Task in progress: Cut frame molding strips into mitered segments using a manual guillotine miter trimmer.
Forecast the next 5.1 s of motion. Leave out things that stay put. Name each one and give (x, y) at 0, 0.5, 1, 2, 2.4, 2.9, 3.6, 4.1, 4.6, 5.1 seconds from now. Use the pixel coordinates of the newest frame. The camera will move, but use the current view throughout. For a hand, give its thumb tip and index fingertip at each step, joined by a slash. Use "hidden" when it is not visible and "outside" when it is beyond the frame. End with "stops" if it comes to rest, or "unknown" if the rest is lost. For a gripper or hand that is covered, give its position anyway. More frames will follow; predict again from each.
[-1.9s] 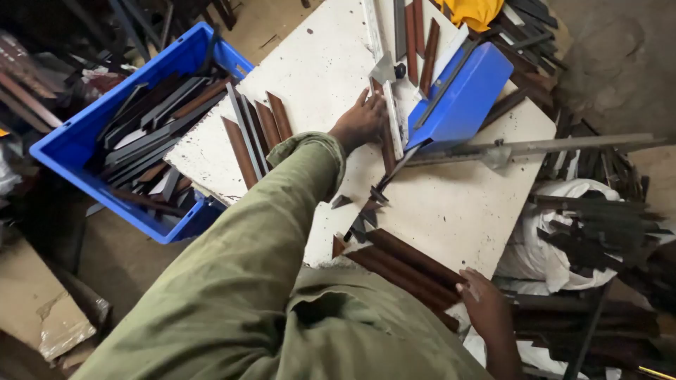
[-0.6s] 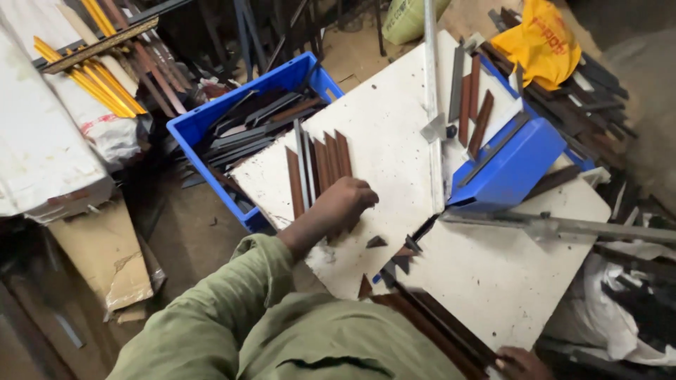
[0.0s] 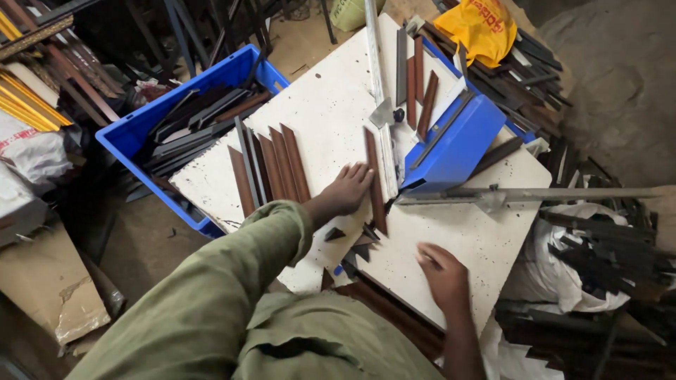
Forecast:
short brown molding piece 2: (375, 182) (390, 168) (398, 149) (286, 168) (326, 144) stops
short brown molding piece 3: (399, 306) (399, 306) (399, 306) (405, 220) (387, 186) (392, 174) (390, 167) (383, 170) (389, 168) (400, 153)
short brown molding piece 4: hidden (400, 301) (400, 301) (400, 301) (400, 301) (400, 301) (400, 301) (396, 307) (394, 306) (537, 304)
left hand: (364, 190)/(370, 168) (376, 169)/(388, 149) (391, 161)/(395, 140) (300, 182)/(316, 170) (375, 198)/(387, 178) (382, 180)/(395, 140) (385, 183)/(393, 139) (371, 177)/(387, 160) (384, 194)/(392, 153) (395, 175)/(402, 137)
right hand: (419, 258)/(422, 245) (462, 329)/(465, 324) (476, 319)/(478, 312) (432, 262)/(437, 253) (437, 286)/(441, 278) (467, 323)/(471, 319) (426, 334)/(432, 318) (421, 345)/(428, 326) (426, 344)/(433, 334) (492, 340)/(502, 339)

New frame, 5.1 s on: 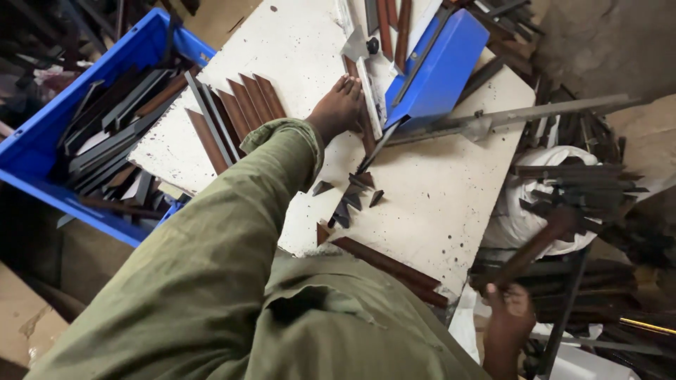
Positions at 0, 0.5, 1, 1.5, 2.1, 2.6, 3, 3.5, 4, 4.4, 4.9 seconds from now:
short brown molding piece 3: (360, 107) (346, 132) hidden hidden hidden hidden hidden hidden hidden hidden hidden
short brown molding piece 4: (531, 251) (526, 240) (357, 187) (356, 135) (359, 111) (347, 131) (285, 147) (293, 100) stops
short brown molding piece 5: (387, 264) (387, 264) (387, 264) (387, 264) (387, 264) (387, 285) (394, 214) (337, 154) (376, 119) (378, 116) (314, 147)
short brown molding piece 6: (414, 289) (414, 289) (414, 289) (414, 289) (414, 289) (414, 289) (414, 289) (414, 289) (414, 289) (412, 271) (417, 217)
left hand: (361, 135)/(359, 87) (339, 126)/(351, 128) (325, 180)/(330, 163) (343, 129)/(349, 111) (357, 143)/(357, 92) (339, 119)/(354, 124) (282, 150)/(297, 142) (324, 148)/(340, 124) (362, 142)/(361, 89) (358, 131)/(365, 91) (273, 129)/(302, 122)
right hand: (490, 286)/(500, 283) (473, 272)/(477, 266) (388, 219)/(388, 208) (432, 270)/(433, 260) (438, 288)/(440, 276) (420, 302)/(426, 291) (424, 238)/(432, 233) (417, 268)/(419, 257) (419, 294)/(421, 283) (421, 310)/(428, 287) (440, 245)/(444, 234)

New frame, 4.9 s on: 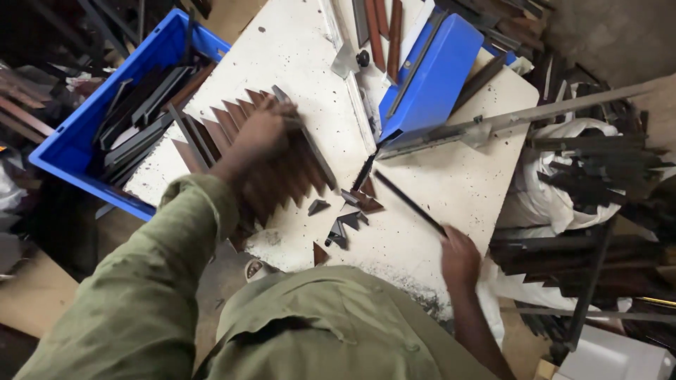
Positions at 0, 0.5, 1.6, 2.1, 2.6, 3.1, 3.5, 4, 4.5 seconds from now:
short brown molding piece 5: (305, 137) (293, 118) (293, 118) (293, 118) hidden hidden hidden hidden hidden
short brown molding piece 6: (411, 205) (355, 154) (362, 122) (301, 131) hidden hidden hidden hidden hidden
bunch of brown and gray mitered pieces: (213, 146) (213, 146) (213, 146) (230, 179) (282, 150) (258, 138) (161, 94) (160, 110) (160, 110)
small triangular offcuts: (348, 214) (348, 214) (348, 214) (348, 214) (348, 214) (348, 214) (348, 214) (341, 205) (409, 196)
left hand: (277, 131)/(304, 124) (352, 158)/(355, 137) (357, 127)/(356, 110) (238, 157)/(242, 126) (278, 156)/(244, 132) (178, 248)/(151, 228) (138, 306)/(116, 290) (128, 311)/(149, 289) (204, 293)/(219, 271)
right hand: (445, 240)/(449, 228) (429, 261)/(431, 253) (455, 271)/(457, 261) (376, 213)/(374, 204) (275, 156)/(281, 149) (254, 133)/(257, 130) (142, 57)/(157, 65) (260, 280)/(246, 252) (371, 208)/(383, 189)

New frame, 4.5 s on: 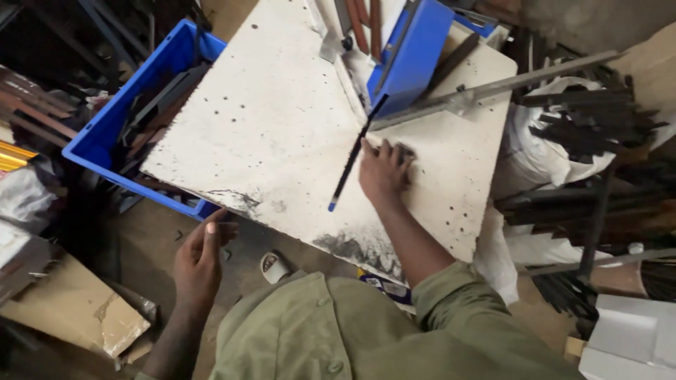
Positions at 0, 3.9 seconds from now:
left hand: (212, 224)/(224, 210) outside

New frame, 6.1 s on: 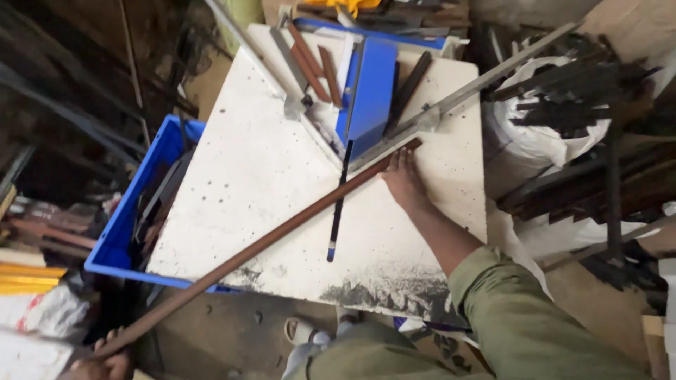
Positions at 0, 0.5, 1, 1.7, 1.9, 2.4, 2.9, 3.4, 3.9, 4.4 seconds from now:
long brown molding strip: (254, 249) (264, 235) (257, 236) (247, 238) (221, 260) (256, 274) (254, 247) (251, 238) (230, 249) (218, 270)
brown mitered segment 1: hidden hidden hidden hidden (382, 162) (400, 214) stops
brown mitered segment 2: hidden hidden hidden hidden hidden hidden hidden hidden (390, 159) (413, 259)
right hand: (380, 175)/(396, 155) (380, 167)/(397, 147) (383, 166)/(401, 145) (385, 170)/(395, 150) (383, 176)/(391, 164) (363, 219)/(362, 198) (380, 174)/(392, 157) (392, 165)/(404, 146) (390, 163)/(400, 155) (366, 224)/(367, 206)

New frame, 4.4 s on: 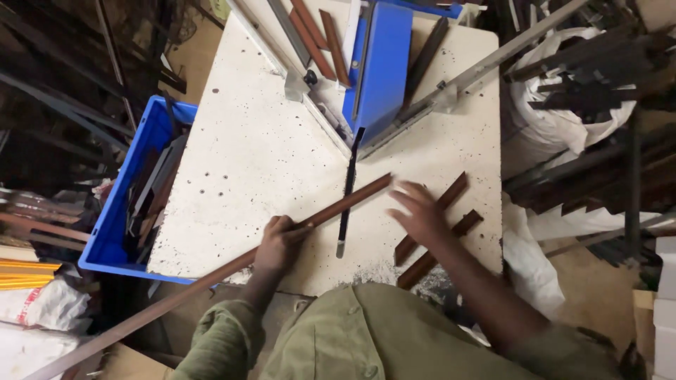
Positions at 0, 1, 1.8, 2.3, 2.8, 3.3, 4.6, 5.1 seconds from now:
long brown molding strip: (232, 267) (255, 235) (219, 261) (259, 271) (262, 239) (250, 241) (262, 240) (261, 230)
brown mitered segment 3: hidden hidden (406, 173) (437, 239) stops
left hand: (306, 236)/(312, 225) (263, 235)/(271, 219) (270, 236)/(276, 222) (318, 236)/(323, 228) (268, 244)/(276, 225) (273, 232)/(281, 217) (268, 249)/(273, 230) (271, 231)/(276, 219)
right hand: (385, 213)/(386, 194) (397, 147)/(410, 121) (401, 178)/(410, 166) (373, 206)/(371, 186) (394, 153)/(408, 130) (398, 149)/(413, 125) (397, 166)/(400, 141) (395, 148)/(407, 125)

